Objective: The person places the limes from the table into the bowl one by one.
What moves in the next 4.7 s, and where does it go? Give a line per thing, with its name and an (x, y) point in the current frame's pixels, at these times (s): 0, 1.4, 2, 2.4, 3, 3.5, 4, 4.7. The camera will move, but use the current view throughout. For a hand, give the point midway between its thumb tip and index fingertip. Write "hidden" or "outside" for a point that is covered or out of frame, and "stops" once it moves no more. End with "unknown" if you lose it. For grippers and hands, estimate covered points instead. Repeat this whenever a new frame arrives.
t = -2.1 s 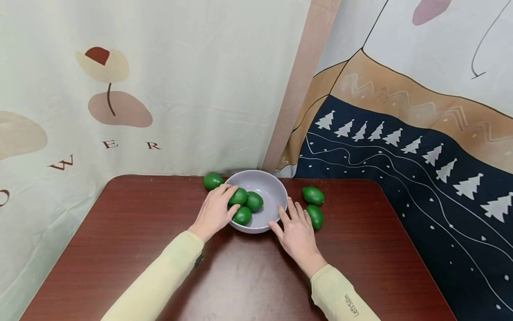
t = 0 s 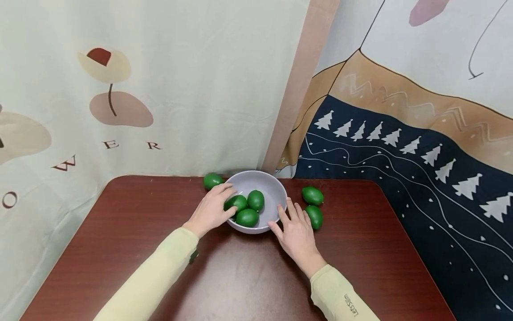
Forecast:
left hand: (229, 199) (206, 185) (208, 185) (209, 184) (208, 184) (206, 185) stops

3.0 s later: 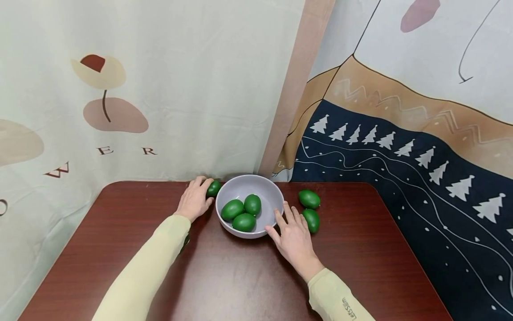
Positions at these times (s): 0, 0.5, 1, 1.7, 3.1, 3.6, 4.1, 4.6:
green lime: (212, 188) (211, 188) (210, 191) (208, 192) (226, 196) (238, 203) (247, 209) (253, 210)
left hand: (204, 189) (203, 189) (202, 191) (200, 192) (219, 197) (231, 205) (239, 210) (246, 211)

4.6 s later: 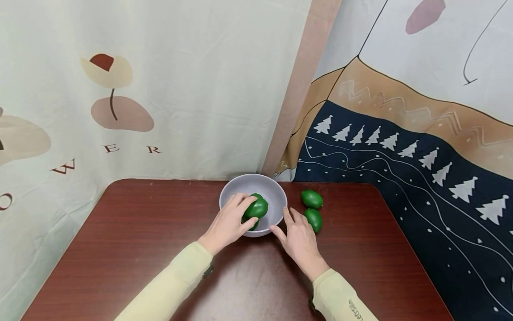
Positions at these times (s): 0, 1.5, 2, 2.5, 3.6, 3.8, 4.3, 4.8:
green lime: (256, 209) (266, 217) stops
left hand: (250, 210) (262, 216) (261, 216) (258, 215) (238, 211) (233, 209) (221, 207) (217, 207)

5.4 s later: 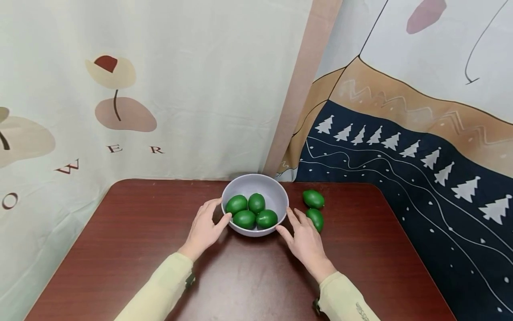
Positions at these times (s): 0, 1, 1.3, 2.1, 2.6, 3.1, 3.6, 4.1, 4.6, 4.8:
green lime: (315, 220) (315, 220) (314, 220) (313, 220) (314, 219) (315, 219) (315, 220) (312, 216) (310, 212) (309, 211)
right hand: (276, 218) (306, 217) (308, 219) (308, 217) (309, 217) (309, 217) (310, 217) (307, 214) (304, 210) (303, 209)

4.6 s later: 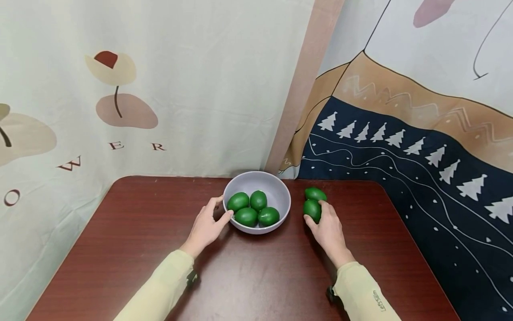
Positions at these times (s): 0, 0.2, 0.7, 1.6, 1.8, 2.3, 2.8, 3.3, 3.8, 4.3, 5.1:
green lime: (313, 210) (311, 209) (309, 206) (301, 200) (300, 199) (295, 197) (290, 197) (283, 197) (278, 200) stops
right hand: (306, 208) (305, 207) (303, 204) (295, 198) (292, 197) (287, 196) (282, 194) (274, 195) (271, 197) stops

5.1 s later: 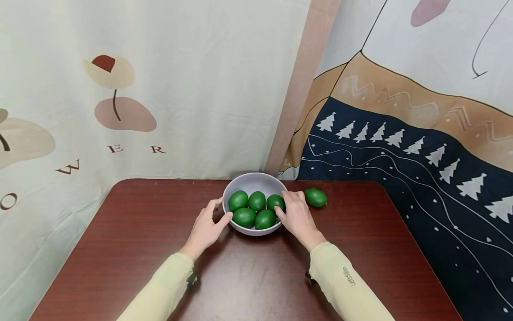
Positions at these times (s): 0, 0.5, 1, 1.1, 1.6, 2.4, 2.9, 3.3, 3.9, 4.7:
right hand: (272, 200) (272, 201) (272, 203) (272, 204) (273, 205) (278, 203) (285, 202) (289, 200) (296, 198) (306, 196)

